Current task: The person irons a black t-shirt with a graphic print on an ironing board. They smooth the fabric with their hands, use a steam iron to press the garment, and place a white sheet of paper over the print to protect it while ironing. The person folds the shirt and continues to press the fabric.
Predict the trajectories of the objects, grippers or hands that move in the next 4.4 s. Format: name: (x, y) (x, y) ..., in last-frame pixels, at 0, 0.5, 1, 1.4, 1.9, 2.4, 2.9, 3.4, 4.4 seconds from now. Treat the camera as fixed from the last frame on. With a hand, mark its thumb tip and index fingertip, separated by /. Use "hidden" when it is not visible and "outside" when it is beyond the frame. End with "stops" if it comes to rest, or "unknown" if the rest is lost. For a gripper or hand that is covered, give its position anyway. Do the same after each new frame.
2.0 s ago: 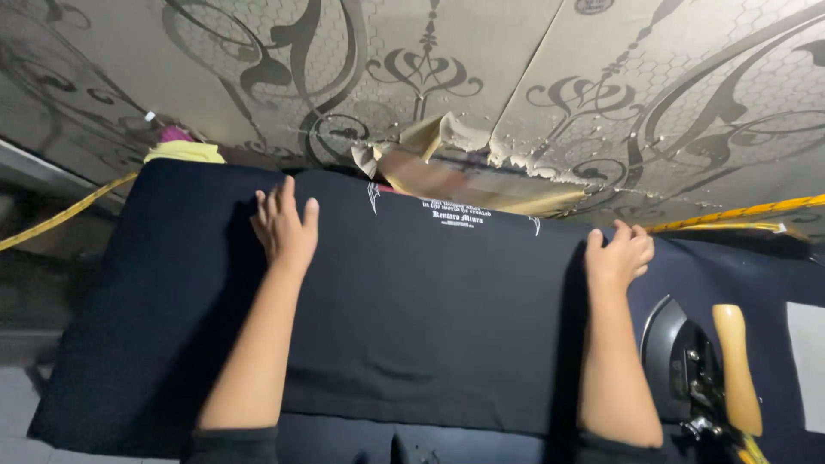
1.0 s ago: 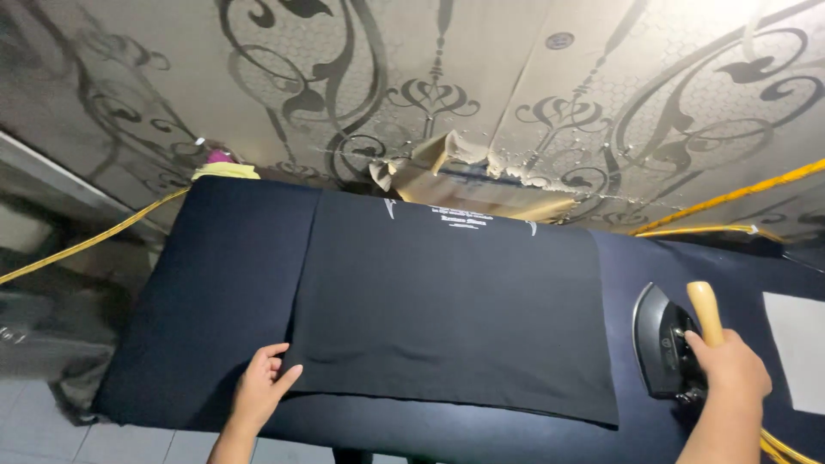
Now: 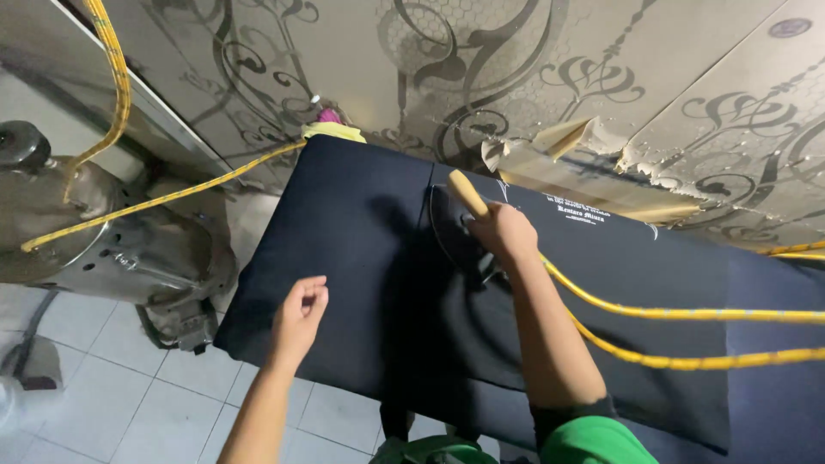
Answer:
steam iron with wooden handle: (470, 229) (447, 369) (572, 355) (665, 343) (650, 433) (690, 281) (698, 446) (544, 300) (540, 309)
left hand: (324, 292)/(323, 280) (419, 246)/(410, 236) (416, 232)/(402, 216) (414, 228)/(403, 218) (417, 247)/(406, 224) (440, 273)/(429, 245) (440, 275)/(427, 245) (410, 320)/(386, 283) (396, 277)/(382, 269)
right hand: (467, 225)/(481, 223) (461, 379)/(469, 361) (586, 362)/(591, 353) (699, 348)/(705, 344) (691, 455)/(711, 455) (718, 288)/(727, 283) outside (565, 302)/(591, 313) (573, 320)/(584, 317)

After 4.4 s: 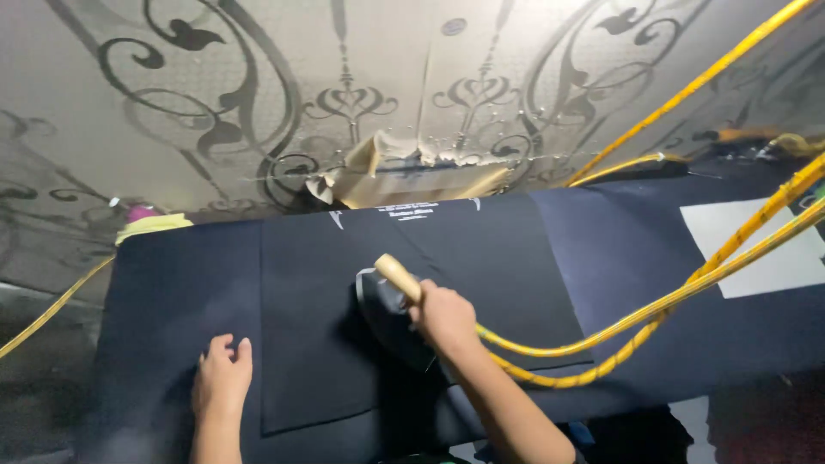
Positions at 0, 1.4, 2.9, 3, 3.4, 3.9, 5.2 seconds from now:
black t-shirt with red graphic print: (419, 281) (527, 310) (434, 294) (433, 297) (424, 297) (386, 281) (376, 300)
steam iron with wooden handle: (400, 307) (634, 252) stops
left hand: (243, 342)/(232, 339) (350, 270)/(322, 253) (238, 445)/(242, 424) (247, 444)/(252, 447) (235, 437)/(235, 439) (172, 413)/(165, 418) (547, 223)/(556, 220)

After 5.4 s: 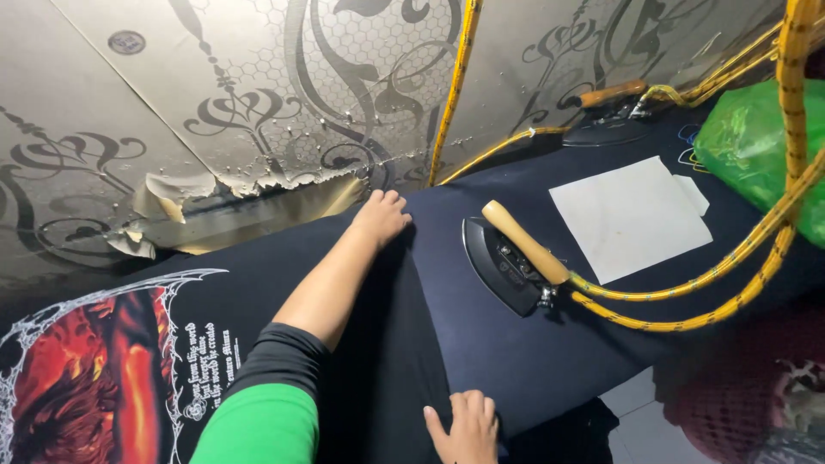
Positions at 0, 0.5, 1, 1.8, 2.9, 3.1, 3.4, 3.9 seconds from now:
black t-shirt with red graphic print: (213, 367) (255, 351) stops
steam iron with wooden handle: (511, 258) (511, 258) (507, 255) (427, 327) (144, 312) (118, 304) (122, 437) outside
left hand: (403, 223)/(406, 221) (429, 200)/(435, 197) (410, 276)/(406, 241) (85, 377)/(41, 377) outside outside outside (54, 422)/(51, 389)
right hand: (429, 408)/(452, 400) (500, 416)/(515, 394) (511, 281)/(533, 254) (424, 340)/(436, 330) (67, 328)/(93, 317) (26, 326)/(67, 313) (32, 458)/(61, 445) outside

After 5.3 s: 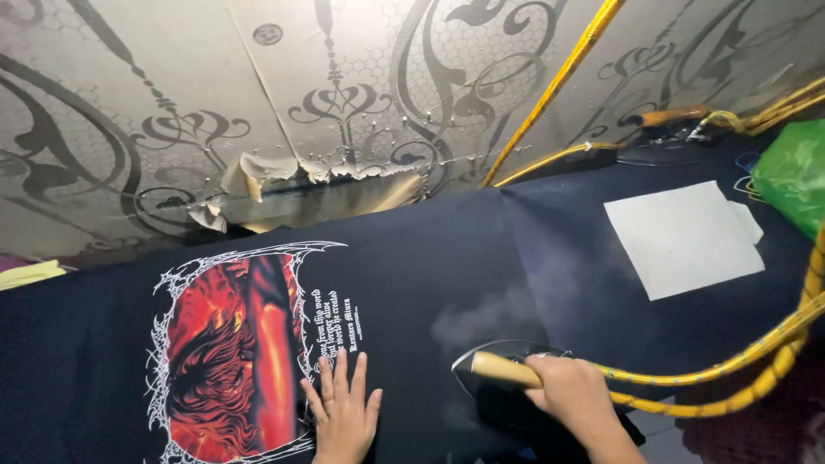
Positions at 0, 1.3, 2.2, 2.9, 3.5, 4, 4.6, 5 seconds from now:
steam iron with wooden handle: (509, 380) (538, 251) stops
white paper sheet with tab: (683, 240) (676, 247) (692, 463) (440, 317) (223, 341) (204, 348) (216, 348) (219, 350)
left hand: (380, 393)/(362, 358) (488, 369)/(491, 330) (609, 369)/(586, 349) (348, 339)/(347, 333) (110, 382)/(115, 384) (95, 393)/(98, 396) (113, 396)/(113, 399) (109, 401)/(107, 404)
right hand: (530, 385)/(541, 373) (636, 313)/(639, 295) outside (533, 319)/(532, 293) (291, 328)/(298, 298) (269, 334)/(283, 300) (284, 334)/(295, 303) (288, 336)/(302, 305)

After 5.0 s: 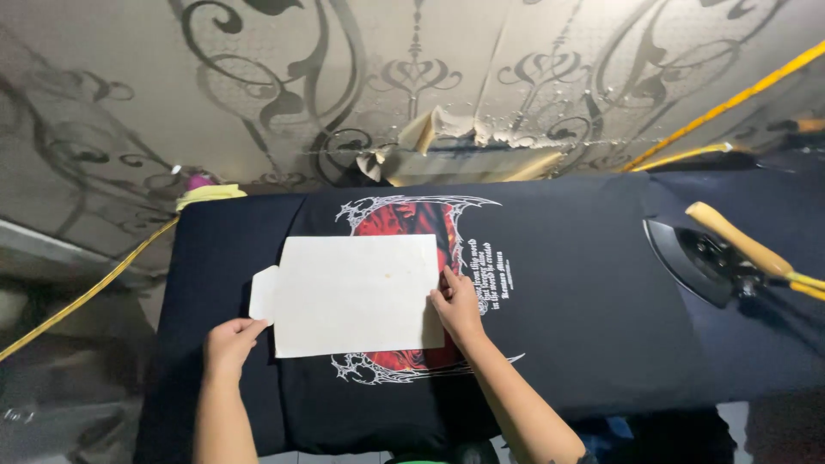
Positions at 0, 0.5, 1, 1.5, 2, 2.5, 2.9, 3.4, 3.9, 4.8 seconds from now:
black t-shirt with red graphic print: (477, 290) (487, 292) (485, 298) (487, 275) (498, 265) (495, 264) (501, 263) (490, 260) (478, 262) (478, 268)
steam iron with wooden handle: (715, 255) (715, 255) (715, 255) (715, 255) (717, 261) (729, 266) stops
white paper sheet with tab: (358, 295) (313, 252) stops
right hand: (434, 293)/(447, 266) (691, 367)/(707, 358) (725, 412)/(747, 410) (697, 287)/(694, 282) (750, 251)/(775, 227) (683, 258)/(691, 261) (626, 295)/(644, 267) (438, 300)/(423, 294) (421, 222)/(426, 220) (441, 330)/(429, 327)

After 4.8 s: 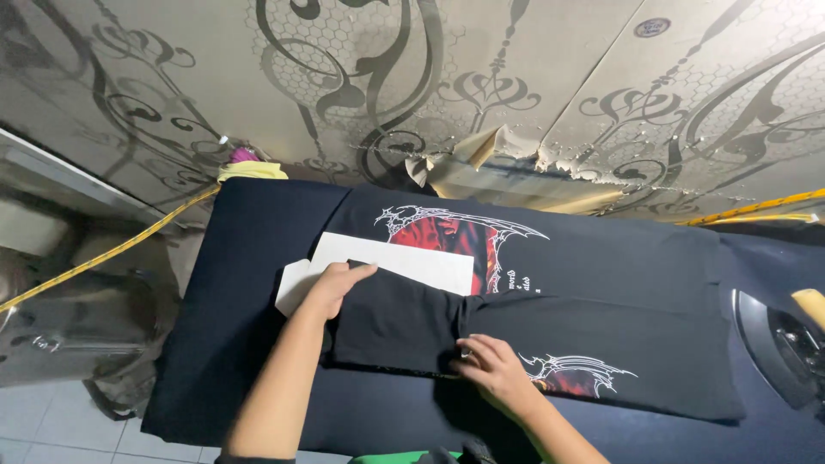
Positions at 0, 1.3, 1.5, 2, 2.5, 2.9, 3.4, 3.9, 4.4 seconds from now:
steam iron with wooden handle: (784, 345) (784, 345) (784, 345) (784, 345) (793, 349) (587, 334) (528, 309) (623, 363) (747, 334)
left hand: (372, 259)/(369, 269) (448, 272)/(448, 255) (472, 281)/(468, 272) (477, 269)/(470, 265) (470, 267)/(466, 274) (466, 262)/(464, 273) (484, 304)/(479, 285) (573, 394)/(587, 368) (557, 409)/(566, 370)
right hand: (466, 361)/(454, 356) (537, 297)/(535, 287) (553, 290)/(552, 286) (706, 310)/(701, 308) (811, 331)/outside (621, 344)/(625, 329) (553, 316)/(556, 304) (669, 383)/(674, 372) (793, 326)/(806, 339)

